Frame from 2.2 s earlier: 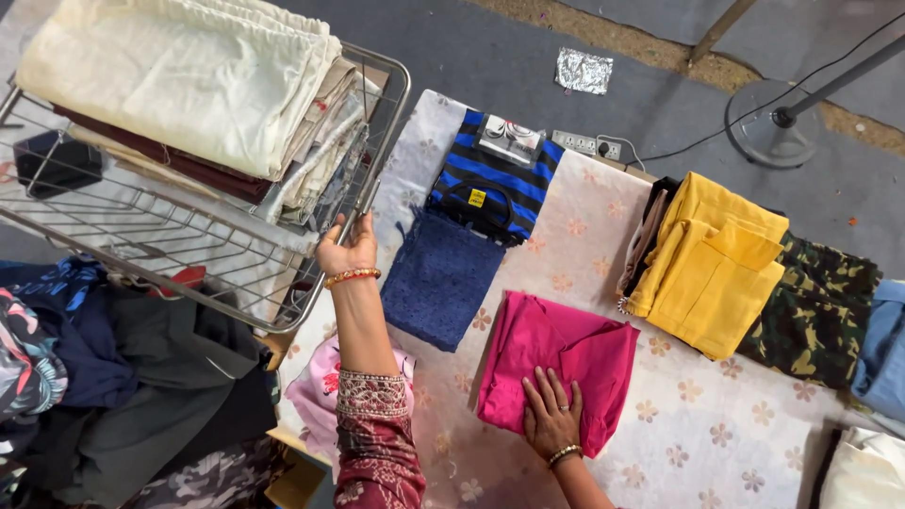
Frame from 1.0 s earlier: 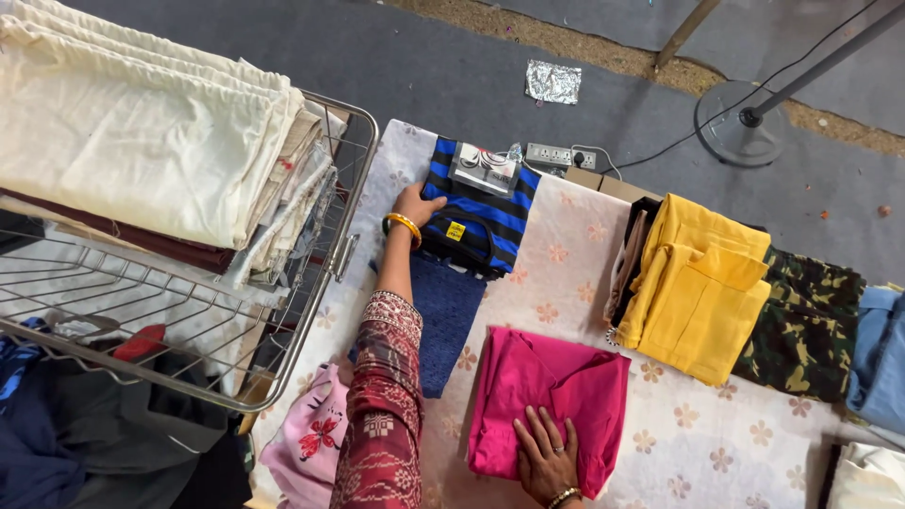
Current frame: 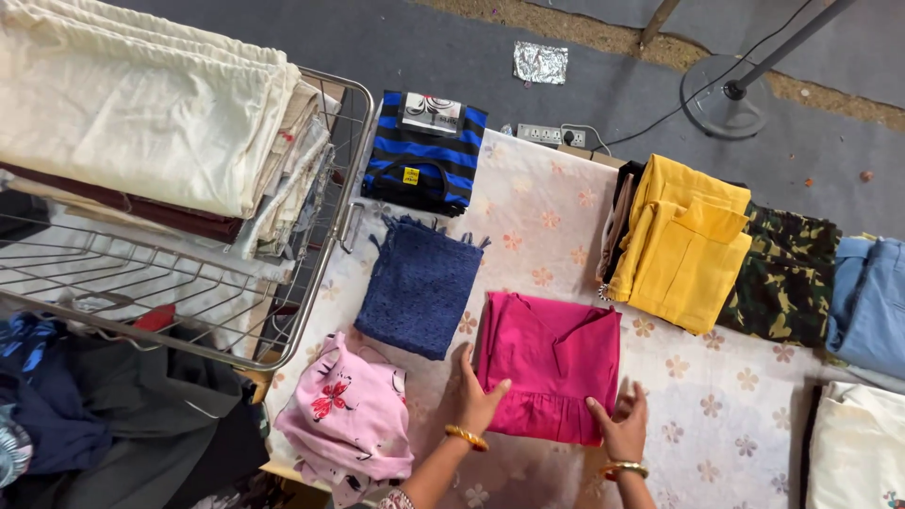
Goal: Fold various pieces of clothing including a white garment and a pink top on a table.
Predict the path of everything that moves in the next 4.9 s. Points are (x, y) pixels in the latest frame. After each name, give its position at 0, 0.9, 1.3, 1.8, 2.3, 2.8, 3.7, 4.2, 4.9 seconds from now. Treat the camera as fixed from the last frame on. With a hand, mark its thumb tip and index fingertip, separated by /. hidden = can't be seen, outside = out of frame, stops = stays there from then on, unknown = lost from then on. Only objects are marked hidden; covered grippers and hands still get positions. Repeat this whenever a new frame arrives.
folded bright pink top: (550, 368) (544, 205) (543, 208) (543, 208) (543, 208) (546, 205) (529, 189) stops
folded navy knitted cloth: (420, 287) (420, 287) (420, 287) (380, 262) stops
folded yellow garment: (682, 245) (682, 245) (682, 245) (682, 245) (682, 245) (682, 245) (674, 231) (683, 228) (681, 218)
left hand: (508, 380)/(475, 346) (445, 231)/(431, 206) (402, 280)/(370, 274) (357, 257)/(323, 245) (470, 215)/(451, 211) (509, 201)/(484, 202) (691, 250)/(693, 205) (682, 318)/(736, 293) (680, 294)/(722, 249)
right hand: (590, 397)/(626, 383) (557, 274)/(591, 249) (516, 379)/(529, 349) (516, 379)/(528, 349) (520, 376)/(532, 348) (524, 375)/(534, 348) (534, 377)/(544, 356) (528, 381)/(536, 356) (518, 364)/(526, 338)

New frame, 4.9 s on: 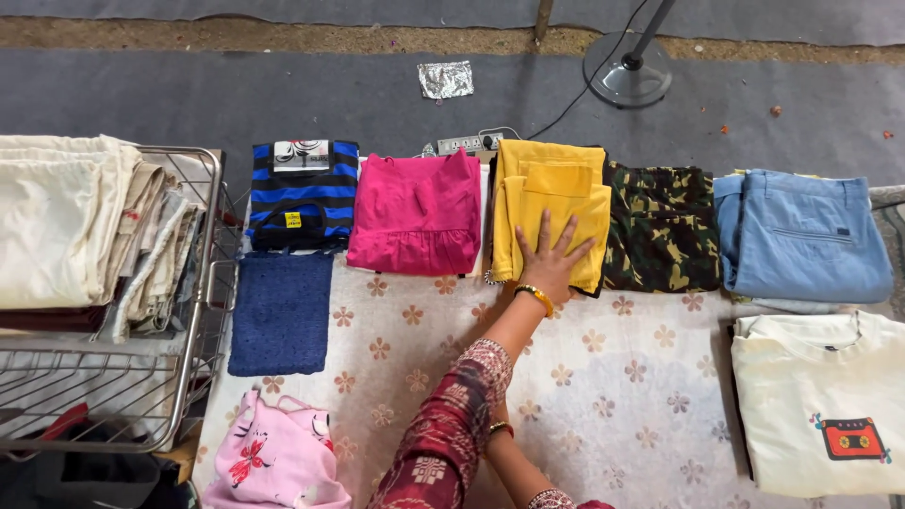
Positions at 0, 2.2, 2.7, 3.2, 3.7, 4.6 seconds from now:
folded yellow garment: (550, 215) (531, 234) stops
left hand: (571, 289)/(594, 237) outside outside/(491, 498) outside (422, 471)/(423, 459) (430, 471)/(425, 445)

